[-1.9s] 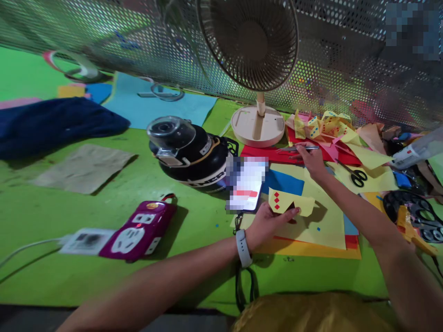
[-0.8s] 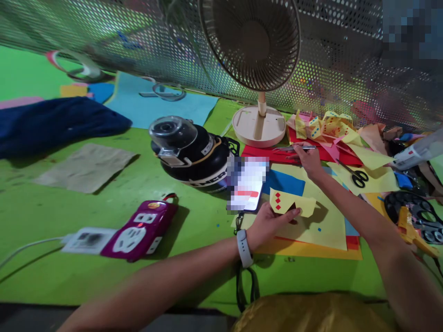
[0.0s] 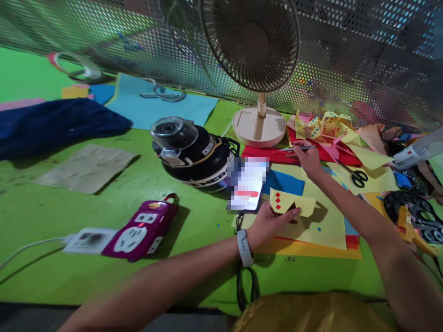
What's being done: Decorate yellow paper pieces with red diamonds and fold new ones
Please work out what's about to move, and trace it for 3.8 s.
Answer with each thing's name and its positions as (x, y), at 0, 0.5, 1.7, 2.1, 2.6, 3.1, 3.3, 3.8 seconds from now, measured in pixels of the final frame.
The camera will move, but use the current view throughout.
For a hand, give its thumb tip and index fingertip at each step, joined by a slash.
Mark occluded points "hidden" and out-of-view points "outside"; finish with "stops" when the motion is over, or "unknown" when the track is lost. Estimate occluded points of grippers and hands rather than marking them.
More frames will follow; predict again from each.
yellow paper piece with red diamonds: (292, 202) (291, 201) (289, 200) (289, 200) (289, 200) (289, 199) (290, 201) (297, 212)
metal tweezers: (298, 148) (348, 165) (350, 207) (350, 208) (349, 208) (351, 209) (360, 198) (334, 200)
left hand: (302, 210)/(297, 211) (301, 210)/(296, 211) (299, 209)/(294, 207) (298, 208)/(295, 207) (297, 209)/(295, 208) (297, 209)/(294, 207) (299, 211)/(295, 210) (305, 223)/(303, 221)
right hand: (292, 144)/(294, 144) (339, 160)/(340, 157) (345, 202)/(344, 200) (344, 205)/(343, 202) (343, 205)/(342, 201) (349, 205)/(346, 202) (355, 203)/(348, 193) (320, 221)/(318, 204)

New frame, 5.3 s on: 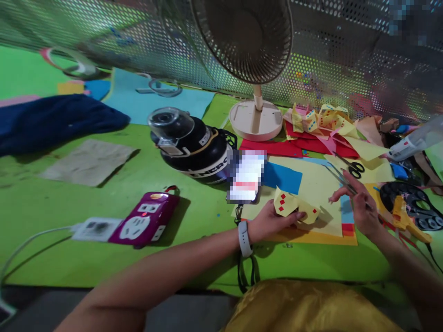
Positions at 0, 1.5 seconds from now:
metal tweezers: (344, 182) (326, 185)
small red paper diamond: (314, 211) (310, 203)
left hand: (306, 217)/(306, 212) (303, 209)/(297, 210)
right hand: (357, 195)/(342, 173) (348, 194)/(334, 186)

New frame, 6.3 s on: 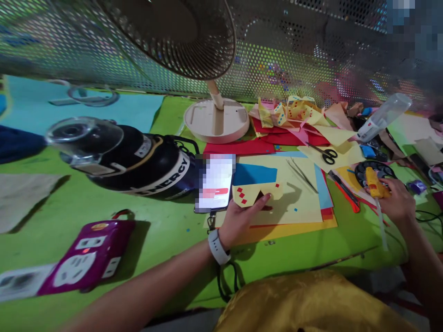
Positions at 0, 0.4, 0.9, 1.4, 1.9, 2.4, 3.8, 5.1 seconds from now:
metal tweezers: (302, 175) (302, 175) (302, 175) (301, 168) (297, 152) (300, 151) (265, 133) (266, 135)
right hand: (375, 190)/(377, 180) (379, 197)/(380, 187) (306, 189)/(305, 173) (309, 172)/(300, 169) (295, 152)/(298, 152) (290, 155)/(292, 154) (255, 128)/(261, 133) (255, 129)/(262, 134)

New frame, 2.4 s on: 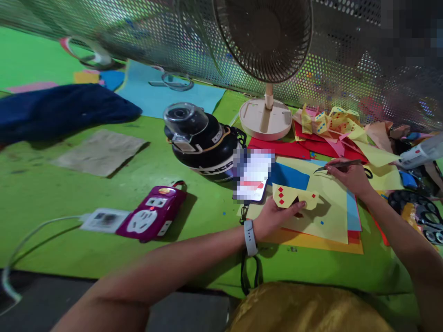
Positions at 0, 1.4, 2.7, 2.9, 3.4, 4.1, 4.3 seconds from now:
metal tweezers: (338, 165) (306, 140) (306, 142) (306, 142) (311, 140) (351, 187) (350, 191)
left hand: (307, 205)/(303, 205) (308, 204)/(304, 204) (307, 204)/(304, 203) (307, 204)/(304, 203) (308, 204)/(305, 203) (303, 199)/(297, 197) (303, 199)/(298, 197)
right hand: (327, 167)/(327, 166) (299, 134)/(301, 139) (298, 135)/(301, 140) (298, 136)/(302, 140) (303, 136)/(307, 138) (344, 182)/(345, 180) (342, 186)/(342, 185)

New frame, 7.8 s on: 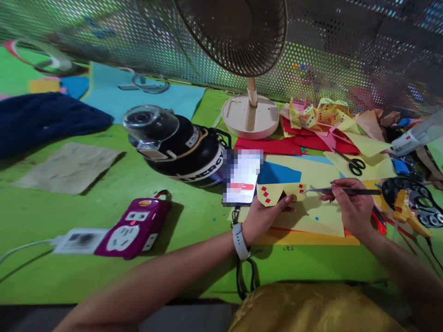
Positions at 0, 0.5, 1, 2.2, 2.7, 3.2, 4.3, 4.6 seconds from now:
metal tweezers: (343, 191) (349, 177) (328, 183) stops
yellow hot glue gun: (406, 211) (406, 211) (406, 211) (406, 211) (407, 209) (408, 207) (436, 198) (369, 190)
left hand: (294, 197)/(290, 195) (297, 198)/(293, 197) (297, 201)/(294, 197) (302, 207)/(296, 199) (299, 203)/(294, 200) (298, 202)/(293, 200) (297, 200)/(293, 197) (296, 197)/(292, 196)
right hand: (332, 187)/(334, 184) (339, 177)/(338, 170) (333, 183)/(318, 179) (306, 200)/(304, 186) (371, 166)/(366, 159) (414, 201)/(410, 192) (419, 210)/(428, 202) (358, 208)/(355, 196)

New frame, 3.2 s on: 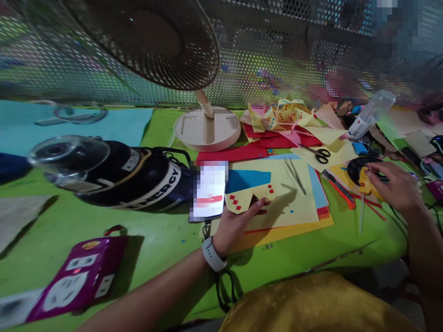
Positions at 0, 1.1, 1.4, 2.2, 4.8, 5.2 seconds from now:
yellow paper piece with red diamonds: (250, 196) (249, 193) (248, 193) (250, 194) (259, 204) (246, 193)
yellow hot glue gun: (368, 180) (387, 166) (331, 173) (305, 176) (292, 185) (303, 190)
left hand: (266, 200)/(263, 199) (264, 198)/(264, 197) (263, 196)/(262, 196) (264, 198)/(263, 200) (273, 211)/(271, 209) (259, 197)/(258, 196)
right hand: (370, 173)/(367, 166) (377, 180)/(383, 172) (322, 191)/(320, 181) (294, 190)/(287, 196) (281, 202)/(280, 199) (290, 203)/(298, 198)

